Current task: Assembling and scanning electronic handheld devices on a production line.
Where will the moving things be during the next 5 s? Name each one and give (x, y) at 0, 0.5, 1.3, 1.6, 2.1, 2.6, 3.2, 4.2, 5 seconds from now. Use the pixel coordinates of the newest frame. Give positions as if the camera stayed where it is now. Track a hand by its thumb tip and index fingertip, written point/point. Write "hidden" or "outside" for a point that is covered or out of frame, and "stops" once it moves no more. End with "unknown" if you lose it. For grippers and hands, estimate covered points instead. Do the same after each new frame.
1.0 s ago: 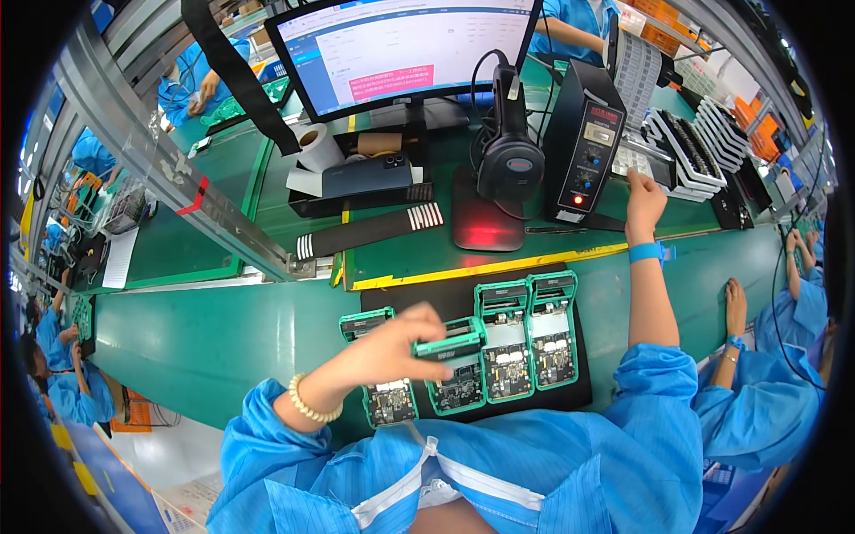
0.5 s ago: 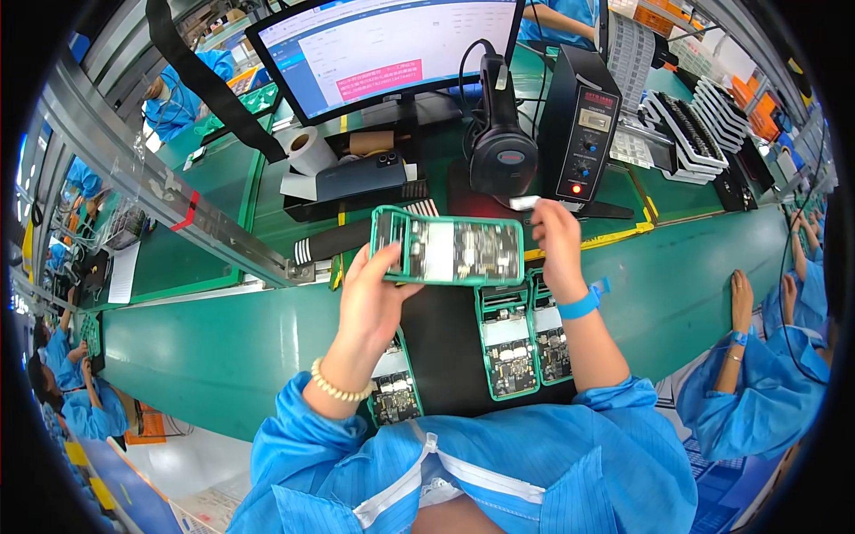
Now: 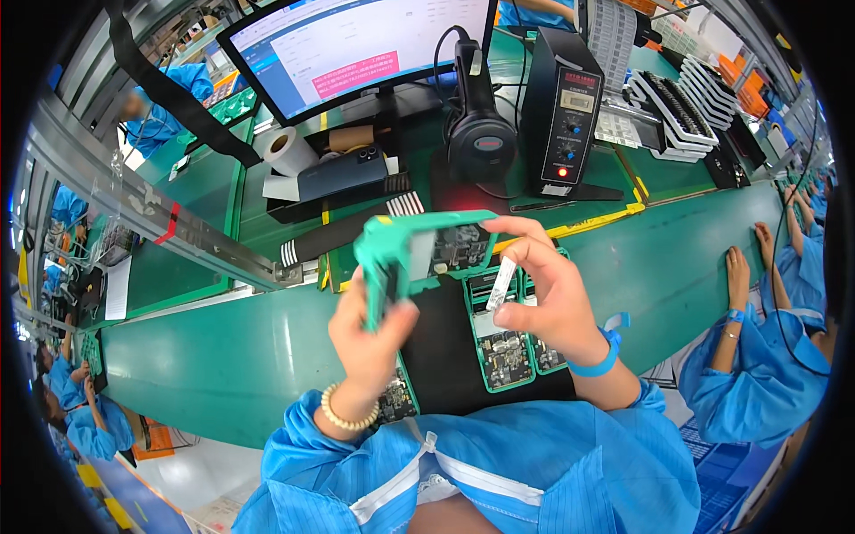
green handheld device with exposed circuit board: (425, 256) (437, 353) (431, 354) (431, 354) (431, 354) (431, 354) (431, 354) (431, 354) (476, 253)
green handheld device with exposed circuit board: (500, 336) (500, 336) (498, 326) (513, 352) (438, 211) (448, 292) (452, 354) (552, 307) (550, 299)
small white barcode label: (501, 283) (476, 358) hidden hidden hidden hidden hidden hidden hidden
small white barcode label: hidden hidden (628, 139) (593, 171) (553, 202) (501, 297) hidden hidden hidden
left hand: (408, 303)/(390, 311) (435, 399)/(411, 394) (482, 294)/(472, 263) (503, 374)/(488, 357) (386, 215)/(386, 212) (451, 355)/(423, 365) (448, 405)/(407, 398) (401, 323)/(395, 297) (430, 201)/(428, 198)
right hand: (486, 319)/(500, 272) (475, 337)/(503, 287) (636, 136)/(624, 146) (608, 156)/(600, 170) (559, 184)/(550, 191) (496, 316)/(492, 292) (491, 417)/(462, 334) (575, 296)/(588, 263) (581, 285)/(587, 262)

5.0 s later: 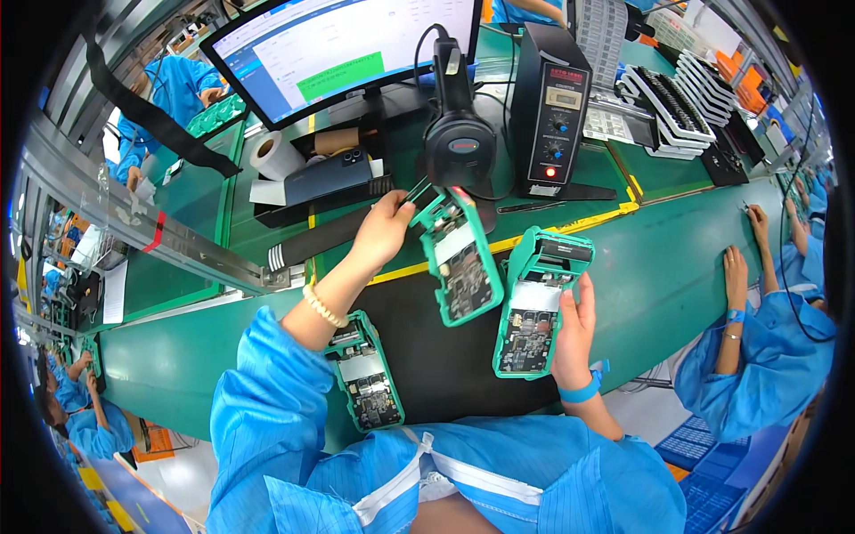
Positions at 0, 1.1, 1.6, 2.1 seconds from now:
green handheld device with exposed circuit board: (363, 371) (419, 267) (369, 294) (368, 355)
green handheld device with exposed circuit board: (458, 258) (423, 347) stops
green handheld device with exposed circuit board: (537, 303) (525, 307) (537, 303) (493, 304)
left hand: (411, 205)/(410, 202) (384, 200)/(399, 203) (337, 220)/(354, 220) (348, 308)/(343, 295)
right hand: (568, 289)/(575, 265) (552, 295)/(550, 273) (561, 296)/(548, 273) (506, 295)/(506, 258)

